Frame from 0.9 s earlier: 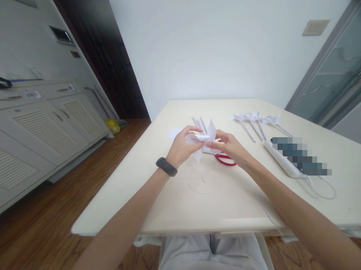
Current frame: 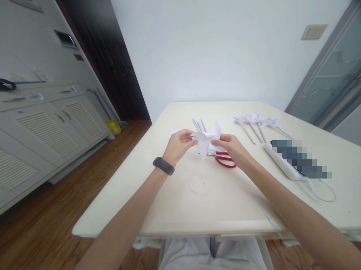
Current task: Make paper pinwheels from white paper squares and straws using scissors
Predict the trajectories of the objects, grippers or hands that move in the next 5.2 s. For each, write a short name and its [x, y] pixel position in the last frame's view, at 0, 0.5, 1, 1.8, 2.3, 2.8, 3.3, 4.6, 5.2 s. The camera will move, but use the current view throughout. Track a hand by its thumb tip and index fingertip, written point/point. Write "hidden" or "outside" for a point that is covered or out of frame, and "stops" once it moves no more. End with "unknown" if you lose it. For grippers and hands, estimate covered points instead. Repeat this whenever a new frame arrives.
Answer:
left hand: [198, 141]/[198, 136] [197, 141]/[197, 139] [198, 145]/[196, 139] [198, 145]/[196, 141] [195, 146]/[196, 140] [197, 143]/[197, 138] [201, 144]/[200, 138] [206, 148]/[206, 138] [207, 146]/[206, 137]
right hand: [213, 142]/[212, 144] [213, 144]/[211, 146] [212, 145]/[211, 146] [212, 146]/[211, 148] [213, 146]/[211, 147] [213, 145]/[212, 148] [214, 145]/[211, 146] [209, 147]/[204, 146] [209, 147]/[202, 144]

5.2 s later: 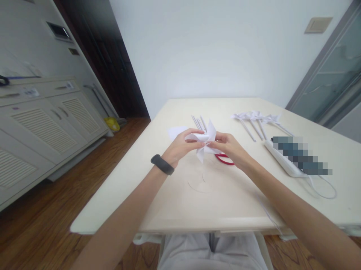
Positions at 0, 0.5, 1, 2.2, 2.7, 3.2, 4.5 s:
white paper pinwheel head: [205, 140] [205, 140] [203, 140] [191, 133] [190, 133] [195, 137] [197, 144]
left hand: [206, 143]/[206, 134] [206, 142]/[205, 133] [204, 144]/[203, 134] [189, 133]/[188, 129] [190, 135]/[190, 130] [195, 138]/[196, 134] [199, 144]/[201, 143]
right hand: [209, 143]/[202, 141] [208, 143]/[202, 140] [208, 141]/[205, 143] [211, 132]/[210, 134] [221, 138]/[222, 135] [222, 141]/[221, 139] [207, 142]/[203, 145]

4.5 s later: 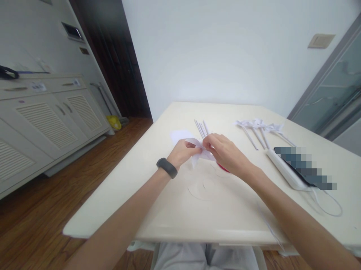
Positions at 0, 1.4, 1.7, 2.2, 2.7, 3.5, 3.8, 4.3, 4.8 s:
white paper pinwheel head: [201, 149] [195, 150] [196, 151] [198, 149] [205, 142] [207, 142] [207, 142] [209, 141] [205, 142]
left hand: [203, 150]/[205, 148] [205, 153]/[205, 150] [203, 153]/[206, 149] [205, 150]/[207, 146] [207, 149]/[207, 141] [207, 147]/[206, 138] [207, 147]/[206, 138] [209, 146]/[208, 138] [204, 143]/[202, 136]
right hand: [211, 148]/[207, 151] [210, 153]/[201, 157] [207, 154]/[198, 158] [210, 152]/[200, 155] [206, 148]/[215, 131] [205, 149]/[204, 145] [205, 149]/[204, 144] [207, 147]/[206, 142] [211, 143]/[213, 140]

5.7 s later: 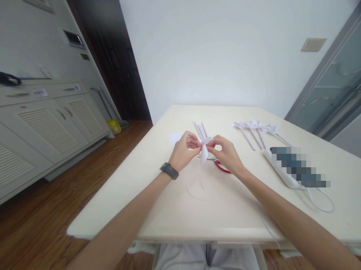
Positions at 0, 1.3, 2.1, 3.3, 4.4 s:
white paper pinwheel head: [204, 146] [232, 129] [223, 133] [225, 130] [211, 134]
thin white straw: hidden hidden [201, 129] [175, 171] [178, 169]
right hand: [208, 148]/[207, 149] [236, 130]/[233, 130] [227, 135]/[225, 135] [228, 134]/[226, 134] [217, 137]/[219, 140]

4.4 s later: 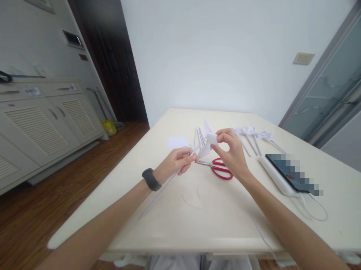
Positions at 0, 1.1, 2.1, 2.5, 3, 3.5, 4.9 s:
white paper pinwheel head: [208, 140] [206, 146] [206, 142] [206, 144] [211, 147] [213, 150] [222, 144]
thin white straw: [174, 175] [172, 181] [176, 181] [177, 175] [179, 175] [181, 175] [192, 181]
left hand: [196, 155]/[198, 163] [197, 159]/[197, 167] [197, 157]/[200, 170] [195, 156]/[199, 173] [196, 157]/[200, 175] [198, 160]/[202, 177] [201, 171]/[203, 185]
right hand: [214, 144]/[217, 147] [211, 145]/[211, 146] [215, 144]/[208, 145] [223, 143]/[212, 146] [218, 151]/[214, 149] [215, 152]/[212, 151] [219, 147]/[216, 146]

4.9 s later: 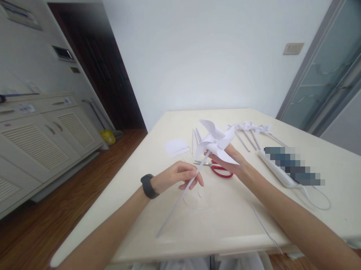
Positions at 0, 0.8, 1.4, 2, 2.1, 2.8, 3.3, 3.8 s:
white paper pinwheel head: [216, 143] [216, 144] [213, 143] [208, 138] [206, 138] [196, 123] [170, 111] [163, 121]
thin white straw: [189, 184] [189, 186] [188, 188] [192, 188] [194, 188] [202, 169] [190, 150] [188, 145]
left hand: [198, 173]/[201, 187] [197, 173]/[203, 187] [198, 173]/[203, 187] [200, 178]/[203, 185] [200, 178]/[203, 185] [207, 175]/[207, 178] [198, 158]/[200, 161] [192, 157]/[194, 158]
right hand: [213, 147]/[211, 146] [215, 144]/[213, 145] [213, 147]/[213, 148] [210, 151]/[208, 151] [207, 153]/[204, 153] [201, 152]/[200, 157] [197, 160]/[201, 167] [203, 157]/[204, 161]

